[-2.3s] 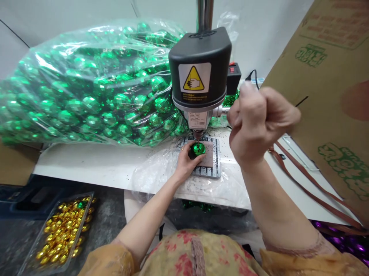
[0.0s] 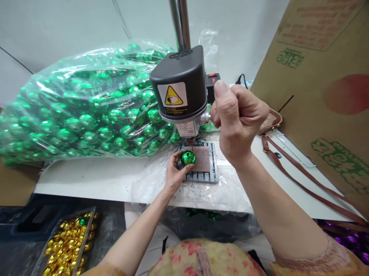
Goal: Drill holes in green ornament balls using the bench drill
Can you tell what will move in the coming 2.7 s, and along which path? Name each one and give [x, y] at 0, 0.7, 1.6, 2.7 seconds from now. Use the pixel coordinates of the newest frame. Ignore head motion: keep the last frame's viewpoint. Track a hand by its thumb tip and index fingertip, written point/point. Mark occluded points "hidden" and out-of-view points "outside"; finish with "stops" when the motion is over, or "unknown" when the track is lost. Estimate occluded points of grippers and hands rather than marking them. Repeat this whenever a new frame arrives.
shiny green ornament ball: [187, 159] [187, 154] [195, 154] [189, 156]
metal drill feed lever with red knob: [219, 114] [220, 115] [218, 115] [214, 127]
left hand: [193, 164]/[182, 152] [190, 157]/[185, 146] [200, 161]/[193, 149] [200, 161]/[194, 149]
right hand: [219, 84]/[224, 123] [215, 86]/[226, 124] [214, 82]/[226, 123] [217, 123]/[229, 149]

